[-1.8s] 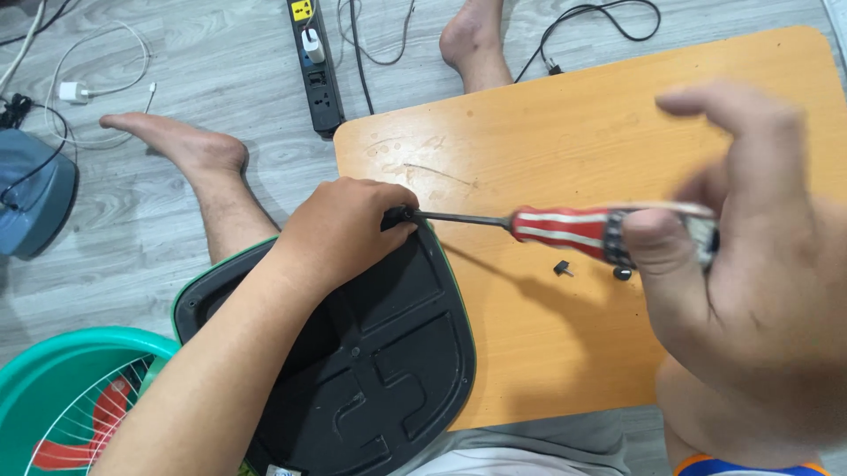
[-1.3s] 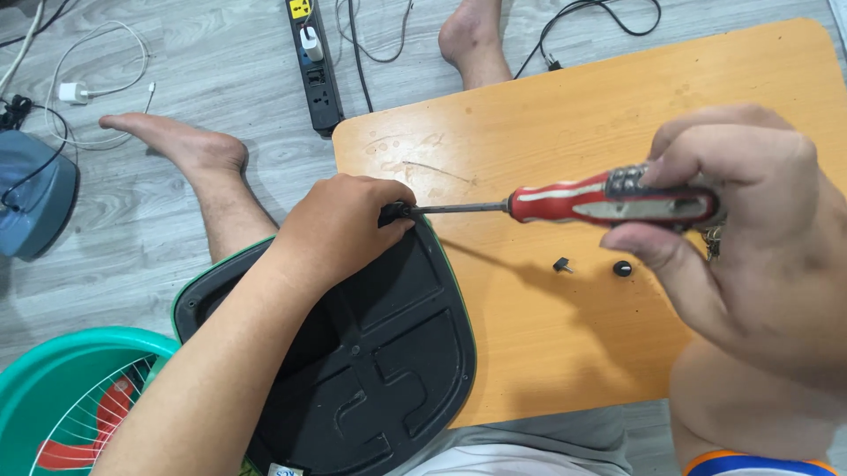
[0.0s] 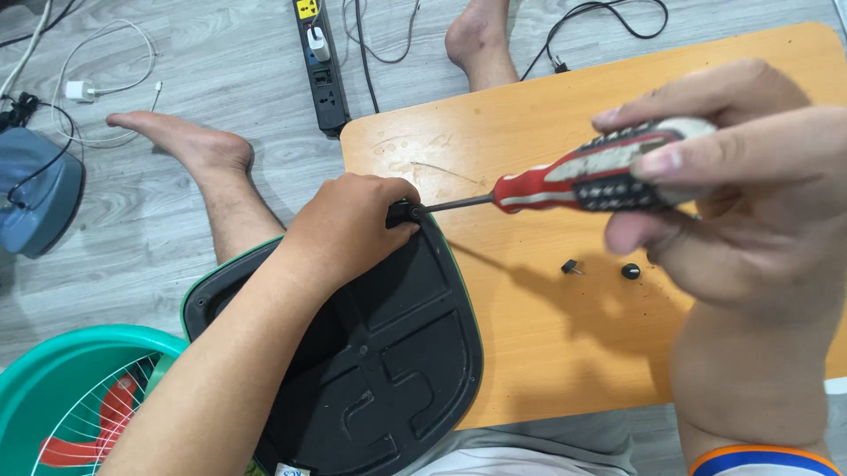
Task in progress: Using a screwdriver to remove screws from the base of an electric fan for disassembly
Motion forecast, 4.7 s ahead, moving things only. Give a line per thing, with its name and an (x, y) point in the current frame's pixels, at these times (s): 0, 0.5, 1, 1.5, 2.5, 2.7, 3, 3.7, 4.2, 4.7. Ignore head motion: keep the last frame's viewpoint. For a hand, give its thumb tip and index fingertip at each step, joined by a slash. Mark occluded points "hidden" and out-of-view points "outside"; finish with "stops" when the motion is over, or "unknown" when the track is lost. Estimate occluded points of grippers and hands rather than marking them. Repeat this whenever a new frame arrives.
screwdriver with stars-and-stripes handle: (549, 188) (553, 206) (547, 222) (568, 207) (572, 209) (570, 200) (575, 184) (562, 229) (558, 212) (540, 219)
right hand: (599, 250)/(667, 158) (621, 261)/(728, 278) (640, 248)/(686, 187) (636, 249)/(667, 165) (824, 187)/(749, 139) (648, 129)/(670, 85) (601, 174)/(662, 99) (684, 313)/(653, 286) (576, 230)/(646, 175) (600, 272)/(715, 339)

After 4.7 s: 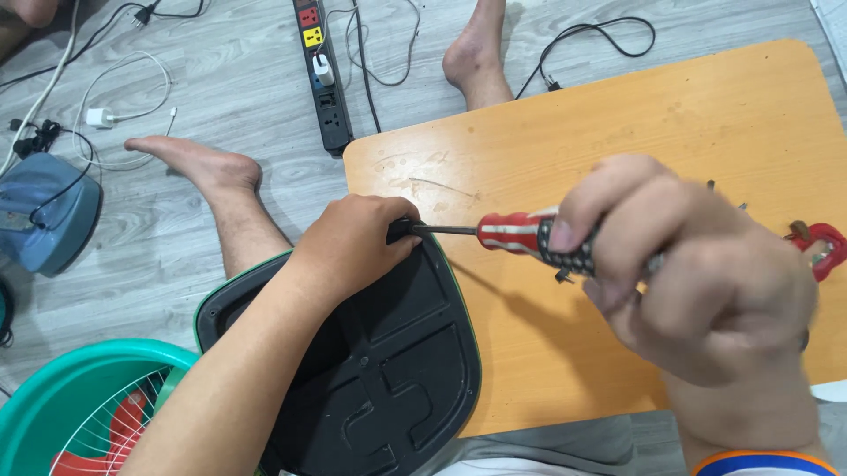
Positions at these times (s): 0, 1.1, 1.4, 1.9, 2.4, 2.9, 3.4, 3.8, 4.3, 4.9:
screwdriver with stars-and-stripes handle: (527, 234) (542, 214) (544, 218) (551, 222) (539, 197) (523, 247) (485, 240) (492, 236) (503, 232) (554, 265)
left hand: (405, 244)/(408, 222) (402, 243)/(407, 224) (402, 244)/(408, 222) (403, 245)/(408, 223) (399, 244)/(407, 221) (402, 246)/(410, 223) (451, 260)/(470, 204) (454, 244)/(472, 224) (450, 249)/(485, 195) (471, 265)/(443, 239)
right hand: (584, 283)/(690, 344) (607, 247)/(585, 249) (586, 234)/(644, 223) (640, 236)/(579, 224) (583, 231)/(589, 177) (626, 314)/(635, 361) (583, 204)/(575, 204) (514, 211)/(475, 211) (501, 266)/(503, 206) (472, 317)/(506, 248)

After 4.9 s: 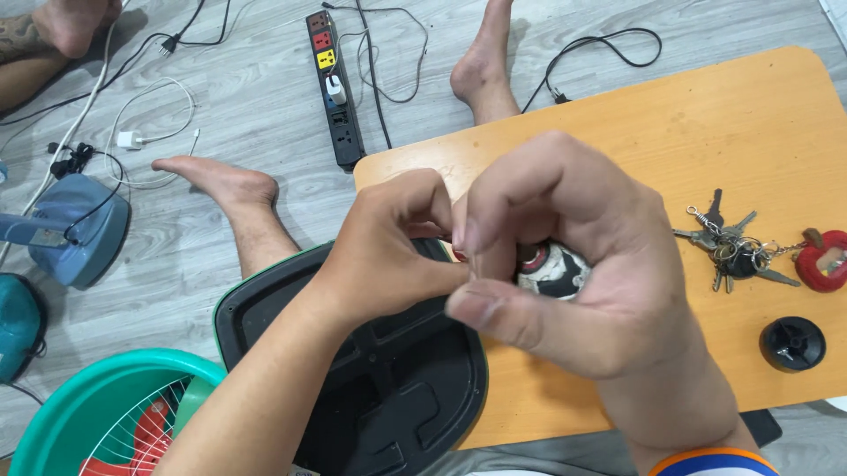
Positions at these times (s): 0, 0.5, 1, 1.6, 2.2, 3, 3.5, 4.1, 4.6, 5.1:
screwdriver with stars-and-stripes handle: (529, 260) (497, 243) (494, 261) (481, 249) (493, 264) (503, 232) (472, 246) (511, 233) (495, 211) (465, 266)
left hand: (467, 270)/(439, 245) (500, 256)/(481, 230) (472, 275)/(495, 251) (498, 270)/(502, 223) (495, 291)/(481, 254) (479, 257)/(504, 220) (480, 267)/(494, 229) (485, 262)/(480, 178) (463, 238)/(493, 194) (468, 262)/(476, 216)
right hand: (457, 310)/(485, 245) (473, 262)/(506, 219) (548, 338)/(514, 345) (431, 288)/(468, 228) (511, 353)/(509, 306) (567, 282)/(516, 229) (481, 298)/(480, 255) (457, 271)/(511, 174) (531, 263)/(518, 231) (455, 314)/(444, 231)

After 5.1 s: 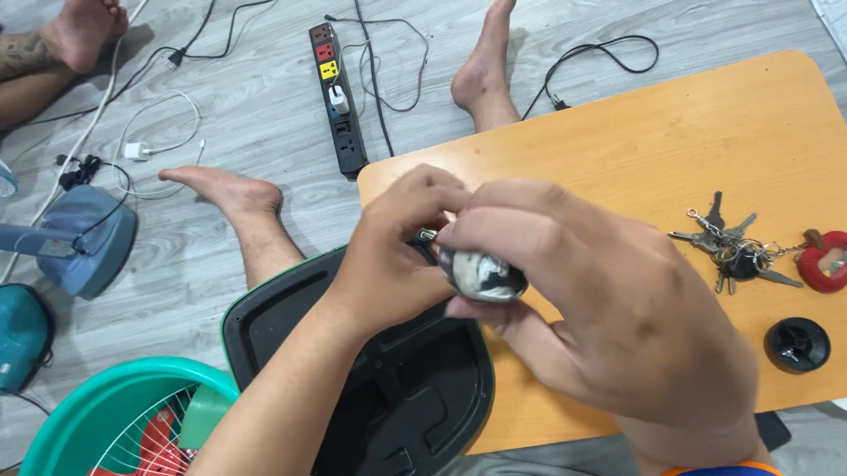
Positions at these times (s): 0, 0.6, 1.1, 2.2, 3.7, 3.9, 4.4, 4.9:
screwdriver with stars-and-stripes handle: (470, 267) (469, 248) (485, 236) (546, 182) (695, 291) (707, 358) (688, 372) (599, 415)
black rubber foot with screw: hidden hidden hidden (421, 248) (328, 447) outside outside outside
left hand: (471, 265)/(480, 220) (475, 265)/(451, 216) (476, 274)/(448, 219) (419, 265)/(423, 251) (297, 454)/(307, 430) outside outside outside
right hand: (460, 315)/(451, 232) (446, 311)/(466, 210) (455, 281)/(478, 198) (495, 189)/(547, 127) (819, 322)/(816, 256) outside (767, 390)/(791, 367) (594, 428)/(609, 429)

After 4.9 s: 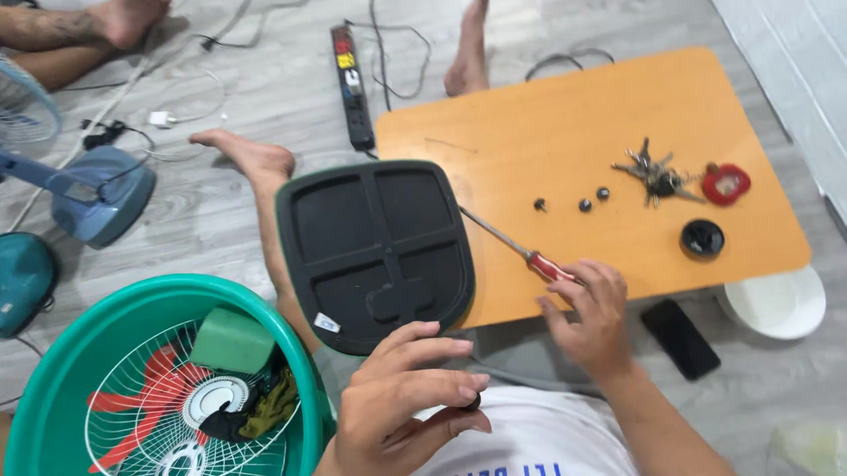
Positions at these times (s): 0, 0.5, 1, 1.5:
screwdriver with stars-and-stripes handle: (536, 262) (523, 249) stops
black rubber foot with screw: (471, 401) (474, 413) (467, 402) (563, 337)
left hand: (488, 424)/(469, 397) (483, 435)/(470, 408) (482, 428)/(461, 406) (434, 379)/(419, 339)
right hand: (539, 303)/(548, 291) (478, 414)/(478, 407) (473, 408)/(473, 403) (534, 324)/(535, 321)

